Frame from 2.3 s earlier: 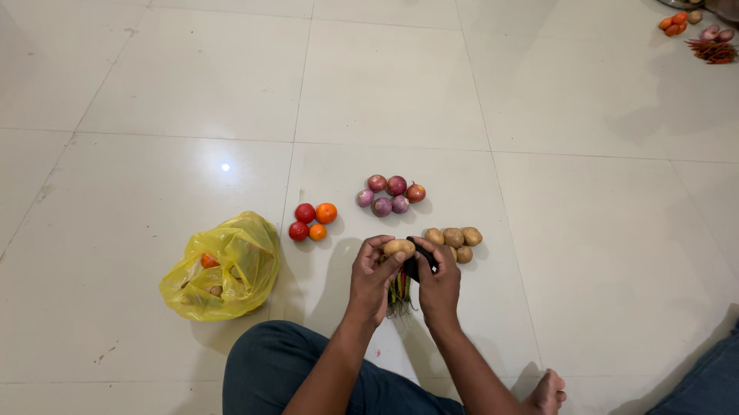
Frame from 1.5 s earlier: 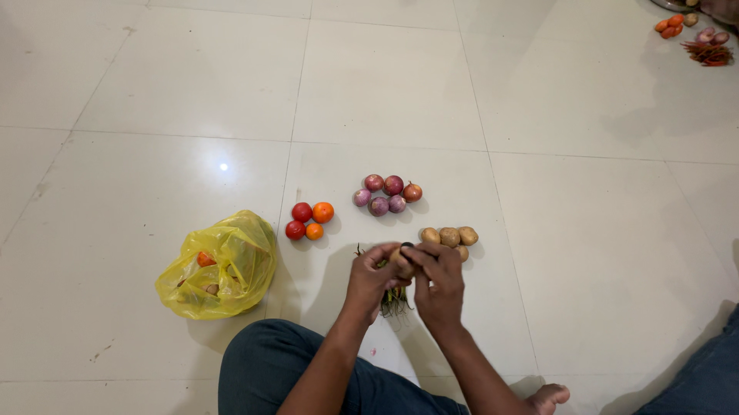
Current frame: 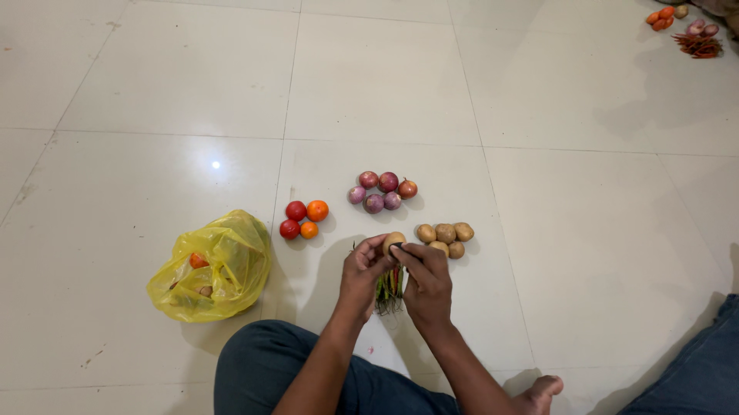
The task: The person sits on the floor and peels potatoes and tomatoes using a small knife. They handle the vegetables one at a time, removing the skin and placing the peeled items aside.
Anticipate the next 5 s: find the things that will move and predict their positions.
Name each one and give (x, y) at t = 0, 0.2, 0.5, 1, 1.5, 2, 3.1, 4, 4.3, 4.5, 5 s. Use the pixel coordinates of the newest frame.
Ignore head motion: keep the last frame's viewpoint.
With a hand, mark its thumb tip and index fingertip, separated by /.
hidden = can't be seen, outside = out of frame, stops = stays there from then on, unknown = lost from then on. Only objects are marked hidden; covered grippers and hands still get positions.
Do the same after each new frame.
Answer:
light brown potato: (394, 242) (410, 259) (395, 252) (403, 254) (403, 257) (390, 249) (399, 254) (389, 245) (402, 251) (387, 242) (383, 249)
small black cloth: (398, 248) (411, 245) (406, 249) (416, 246) (407, 241) (397, 250) (404, 244) (392, 247) (409, 236) (393, 247) (398, 249)
left hand: (392, 256)/(389, 236) (407, 270)/(407, 240) (404, 260)/(396, 236) (403, 263)/(400, 239) (404, 267)/(399, 246) (398, 259)/(387, 245) (401, 263)/(391, 236) (389, 251)/(382, 242) (398, 260)/(397, 236) (389, 253)/(383, 236) (389, 262)/(385, 237)
right hand: (411, 265)/(396, 249) (428, 249)/(410, 236) (417, 255)/(404, 233) (420, 247)/(410, 231) (419, 246)/(403, 232) (413, 263)/(399, 247) (418, 252)/(404, 235) (410, 264)/(394, 243) (421, 240)/(403, 224) (409, 266)/(394, 246) (401, 261)/(384, 243)

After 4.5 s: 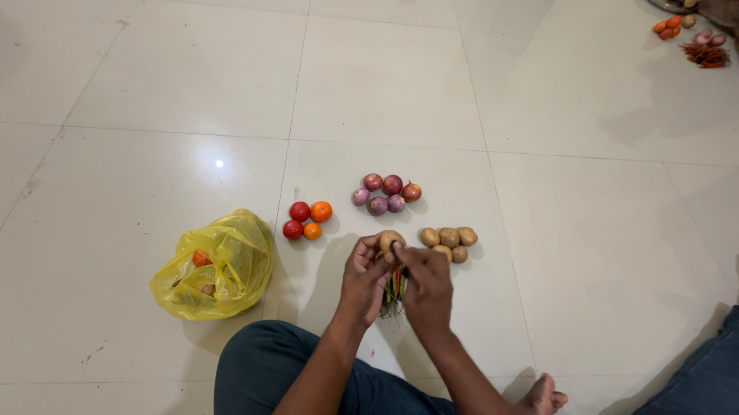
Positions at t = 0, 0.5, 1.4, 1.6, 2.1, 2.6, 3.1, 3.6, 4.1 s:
light brown potato: (390, 242) (386, 249) (392, 249) (399, 251) (399, 243) (407, 249) (391, 234) (401, 243) (385, 229)
small black cloth: (396, 248) (402, 250) (411, 253) (408, 246) (401, 246) (418, 239) (393, 247) (409, 232) (397, 252)
left hand: (392, 253)/(387, 236) (392, 262)/(388, 237) (403, 264)/(390, 237) (406, 270)/(403, 233) (400, 257)/(399, 233) (401, 258)/(405, 232) (387, 243)/(388, 220) (400, 260)/(401, 225) (384, 244)/(380, 212)
right hand: (412, 267)/(397, 247) (404, 262)/(387, 244) (419, 254)/(409, 234) (422, 254)/(408, 239) (418, 258)/(404, 246) (431, 245)/(419, 230) (405, 264)/(393, 248) (421, 238)/(411, 224) (409, 256)/(400, 245)

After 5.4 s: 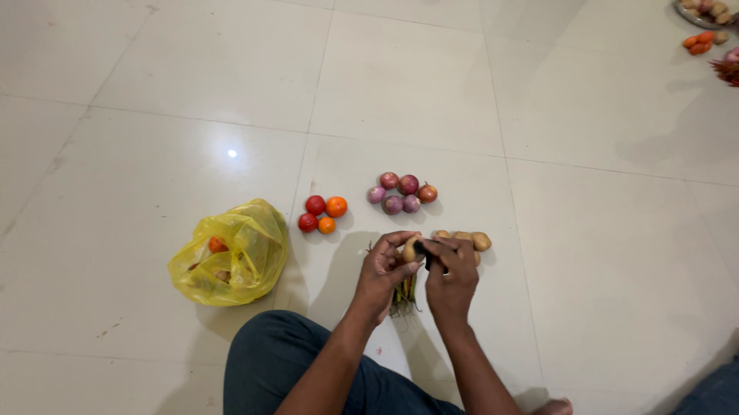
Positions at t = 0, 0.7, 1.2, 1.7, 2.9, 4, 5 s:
light brown potato: (412, 250) (416, 254) (402, 264) (400, 276) (390, 269) (419, 269) (411, 260)
small black cloth: (426, 254) (433, 257) (428, 263) (429, 281) (419, 275) (433, 268) (421, 269)
left hand: (418, 265)/(414, 234) (421, 268)/(411, 241) (417, 256)/(422, 254) (416, 269)/(418, 271) (408, 264)/(409, 266) (422, 278)/(417, 255) (412, 265)/(410, 252)
right hand: (434, 252)/(426, 239) (439, 256)/(434, 241) (425, 271)/(429, 246) (507, 316)/(513, 300) (453, 302)/(468, 261) (437, 273)/(432, 253) (430, 271)/(419, 257)

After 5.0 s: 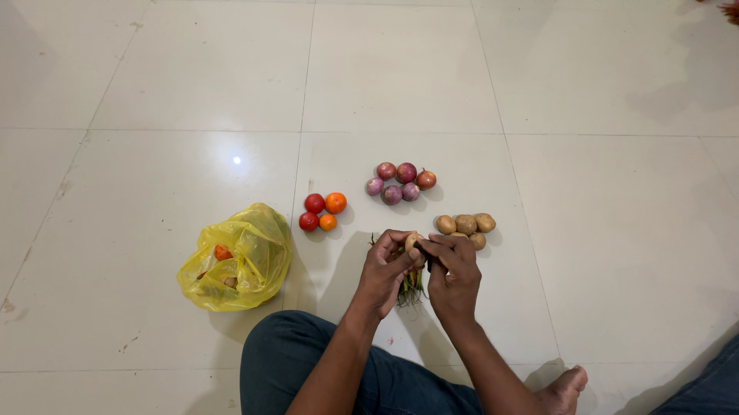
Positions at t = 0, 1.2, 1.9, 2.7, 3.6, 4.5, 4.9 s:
small black cloth: (425, 252) (432, 249) (426, 244) (418, 238) (417, 248) (426, 258) (419, 236)
left hand: (416, 250)/(414, 237) (421, 270)/(422, 231) (422, 262)/(420, 229) (407, 243)/(414, 225) (408, 245)/(403, 223) (417, 253)/(410, 228) (422, 268)/(419, 231)

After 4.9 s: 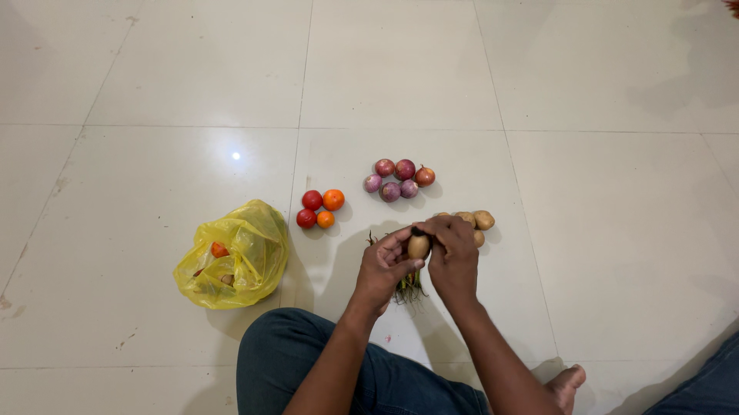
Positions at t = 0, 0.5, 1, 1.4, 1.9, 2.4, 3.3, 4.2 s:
light brown potato: (418, 247) (414, 245) (411, 244) (415, 238) (415, 241) (420, 240) (407, 229) (409, 232)
small black cloth: (418, 232) hidden hidden hidden (429, 240) (436, 230) (414, 231) (419, 249)
left hand: (421, 264)/(419, 227) (418, 260)/(415, 231) (419, 259)/(413, 229) (423, 256)/(416, 222) (423, 262)/(418, 225) (421, 262)/(423, 222) (395, 237)/(407, 216) (404, 235)/(406, 223)
right hand: (437, 239)/(420, 225) (431, 244)/(415, 230) (429, 251)/(412, 238) (447, 238)/(430, 227) (435, 250)/(419, 242) (442, 238)/(427, 233) (424, 236)/(410, 224) (427, 245)/(416, 232)

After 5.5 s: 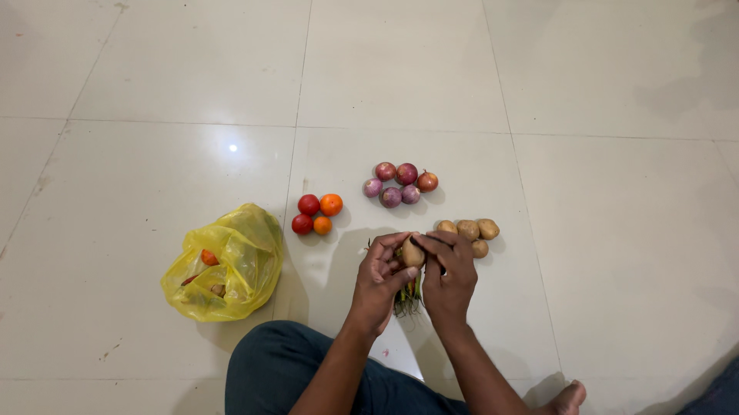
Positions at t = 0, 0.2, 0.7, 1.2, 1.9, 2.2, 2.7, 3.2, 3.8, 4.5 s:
small black cloth: hidden hidden hidden hidden hidden hidden (419, 243) (420, 250) (406, 253) (415, 244)
left hand: (415, 272)/(407, 236) (409, 257)/(401, 238) (418, 273)/(413, 239) (420, 278)/(418, 240) (414, 280)/(410, 234) (404, 258)/(398, 226) (415, 276)/(410, 238) (412, 270)/(407, 237) (409, 263)/(405, 233) (413, 269)/(402, 237)
right hand: (430, 249)/(420, 236) (426, 250)/(414, 237) (435, 252)/(419, 239) (440, 257)/(422, 239) (433, 247)/(413, 234) (422, 269)/(407, 248) (437, 252)/(422, 236) (434, 254)/(418, 239) (423, 265)/(410, 249) (426, 250)/(417, 234)

